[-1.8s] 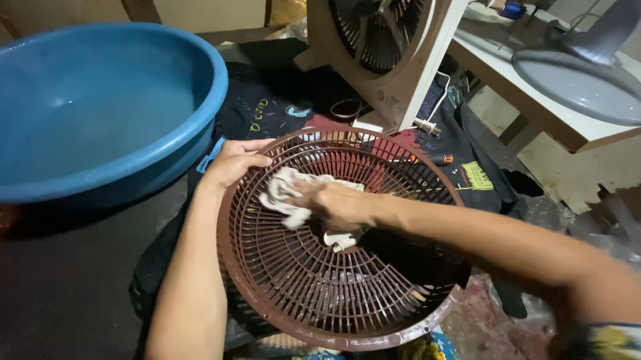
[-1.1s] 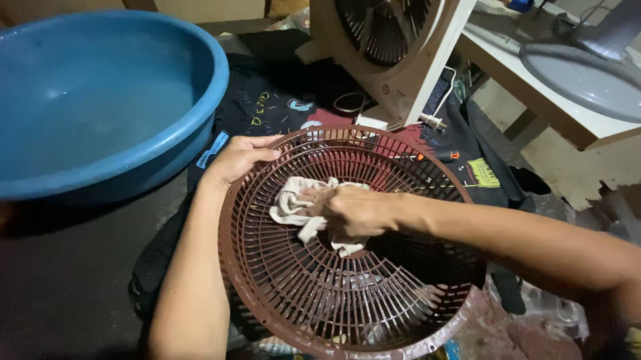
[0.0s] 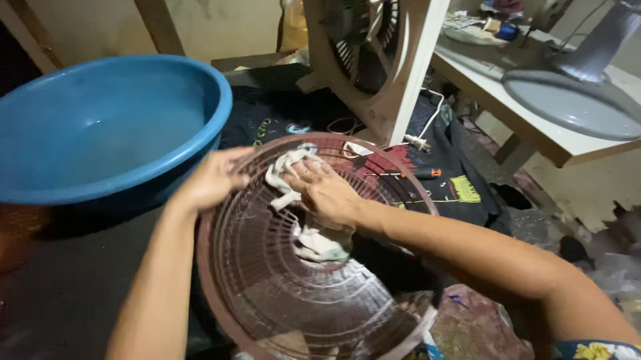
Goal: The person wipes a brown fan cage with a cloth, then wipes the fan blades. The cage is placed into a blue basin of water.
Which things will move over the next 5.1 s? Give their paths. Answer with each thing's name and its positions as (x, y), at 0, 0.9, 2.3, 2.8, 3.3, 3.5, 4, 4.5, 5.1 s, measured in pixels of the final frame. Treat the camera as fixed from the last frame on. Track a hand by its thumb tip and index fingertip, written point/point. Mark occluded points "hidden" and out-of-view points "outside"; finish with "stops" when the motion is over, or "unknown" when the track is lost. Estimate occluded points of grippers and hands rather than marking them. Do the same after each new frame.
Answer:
white cloth: (309, 203) (301, 169) (306, 209) (290, 206) (292, 217) (286, 208) (300, 220) (291, 217) (279, 214)
right hand: (296, 205)/(284, 174) (294, 175)/(292, 143) (330, 224)/(315, 217) (272, 220)/(257, 193) (284, 237)/(270, 219) (266, 235)/(253, 206) (305, 245)/(291, 229) (293, 249)/(283, 240) (257, 247)/(240, 220)

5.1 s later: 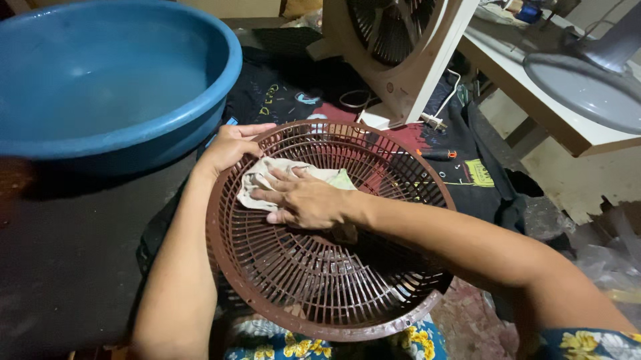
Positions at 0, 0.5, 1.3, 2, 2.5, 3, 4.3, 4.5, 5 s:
brown fan cage: (330, 227) (336, 232) (337, 232) (330, 226) (334, 214) (336, 220) (335, 220) (337, 220) (337, 226)
white cloth: (292, 190) (297, 197) (301, 194) (318, 183) (335, 169) (301, 175) (309, 180) (318, 186) (307, 185)
left hand: (260, 153)/(275, 128) (263, 155)/(278, 128) (271, 149)/(281, 128) (240, 167)/(247, 133) (265, 139)/(276, 122) (266, 141)/(277, 128) (270, 150)/(276, 129) (266, 156)/(274, 129) (271, 152)/(279, 132)
right hand: (269, 224)/(251, 193) (282, 224)/(261, 203) (272, 217)/(253, 199) (295, 185)/(289, 149) (336, 163)/(330, 126) (300, 182)/(278, 164) (283, 199)/(272, 168) (308, 202)/(297, 188) (282, 203)/(264, 181)

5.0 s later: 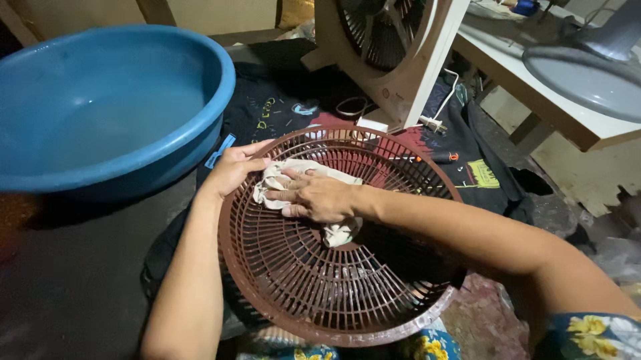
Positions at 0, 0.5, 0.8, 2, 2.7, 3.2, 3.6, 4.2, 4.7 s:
brown fan cage: (340, 233) (345, 241) (344, 243) (333, 232) (326, 221) (331, 229) stops
white cloth: (307, 195) (315, 207) (308, 205) (317, 186) (326, 190) (325, 190) (326, 201) (328, 189) (282, 195)
left hand: (270, 165)/(277, 144) (272, 165)/(281, 145) (273, 167)/(282, 147) (245, 167)/(252, 134) (250, 170)/(261, 139) (250, 175)/(267, 142) (249, 175)/(266, 141) (259, 162)/(268, 139) (249, 143)/(265, 141)
right hand: (284, 215)/(265, 194) (300, 226)/(282, 213) (291, 225)/(267, 210) (299, 191)/(287, 158) (327, 194)/(313, 178) (304, 186)/(292, 162) (331, 206)/(322, 204) (314, 145)/(325, 129) (251, 221)/(220, 206)

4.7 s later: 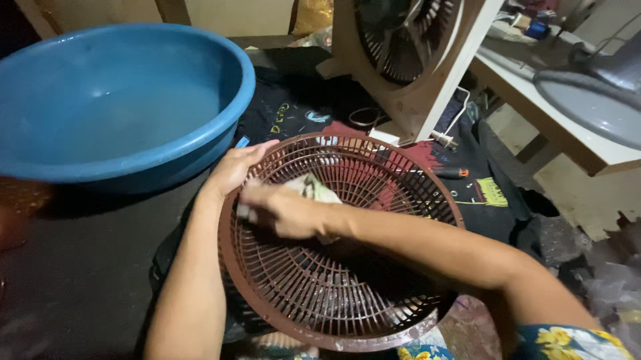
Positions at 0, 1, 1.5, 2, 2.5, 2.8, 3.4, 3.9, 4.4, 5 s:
white cloth: (292, 200) (333, 200) (334, 199) (321, 197) (315, 200) (314, 195) (343, 199) (350, 217) (336, 201) (332, 202)
left hand: (263, 147)/(279, 146) (267, 179)/(281, 148) (261, 176)/(275, 146) (264, 178)/(280, 148) (273, 176)/(287, 149) (245, 220)/(242, 184) (274, 153)/(285, 130) (256, 178)/(273, 144) stops
right hand: (260, 224)/(231, 206) (324, 213)/(291, 199) (352, 230)/(325, 216) (307, 220)/(279, 196) (291, 222)/(266, 201) (286, 214)/(267, 195) (307, 196)/(314, 158) (361, 218)/(342, 211) (317, 191)/(301, 171) (303, 197)/(292, 165)

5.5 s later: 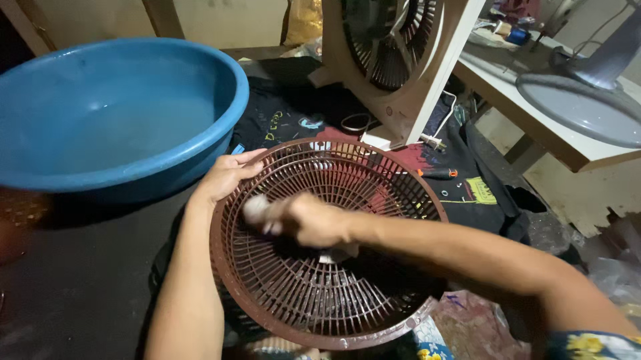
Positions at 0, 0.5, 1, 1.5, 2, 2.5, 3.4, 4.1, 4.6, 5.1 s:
brown fan cage: (329, 240) (331, 241) (326, 241) (327, 244) (329, 245) (329, 248) (334, 254) (327, 254) (326, 251) (323, 235)
white cloth: (292, 223) (313, 209) (311, 246) (307, 208) (301, 204) (314, 215) (298, 216) (293, 219) (312, 206) (329, 199)
left hand: (260, 166)/(269, 152) (252, 155)/(265, 151) (255, 159)/(267, 153) (254, 181)/(266, 154) (254, 181)/(269, 155) (258, 182)/(271, 157) (268, 175)/(278, 158) (257, 178)/(260, 162) (233, 199)/(236, 167) (266, 169)/(274, 139)
right hand: (299, 227)/(262, 224) (265, 189)/(260, 171) (291, 251)/(273, 255) (318, 220)/(286, 206) (275, 226)/(258, 199) (297, 238)/(274, 218) (283, 242)/(258, 221) (269, 244)/(249, 229) (289, 211)/(273, 188) (300, 201)/(303, 169)

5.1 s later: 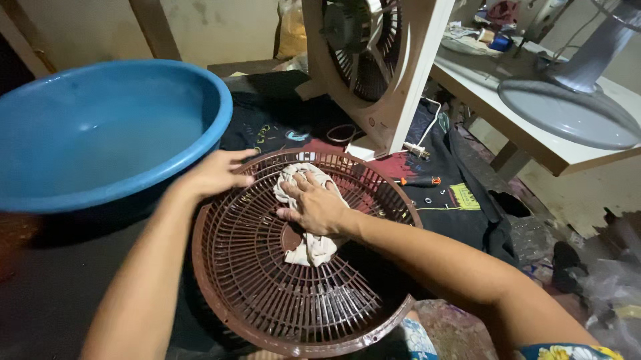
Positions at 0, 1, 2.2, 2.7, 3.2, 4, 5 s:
brown fan cage: (306, 247) (306, 252) (309, 255) (314, 258) (315, 253) (315, 248) (330, 94)
white cloth: (311, 212) (307, 220) (294, 221) (302, 229) (295, 262) (341, 296) (410, 206)
left hand: (249, 185)/(257, 156) (232, 202)/(250, 170) (236, 202)/(251, 170) (237, 203)/(253, 173) (237, 202)/(252, 173) (238, 200)/(248, 179) (222, 95)/(215, 30)
right hand: (282, 215)/(285, 184) (289, 213)/(280, 199) (270, 234)/(252, 213) (286, 243)/(266, 225) (301, 270)/(275, 272) (342, 277)/(324, 276) (454, 149)/(407, 157)

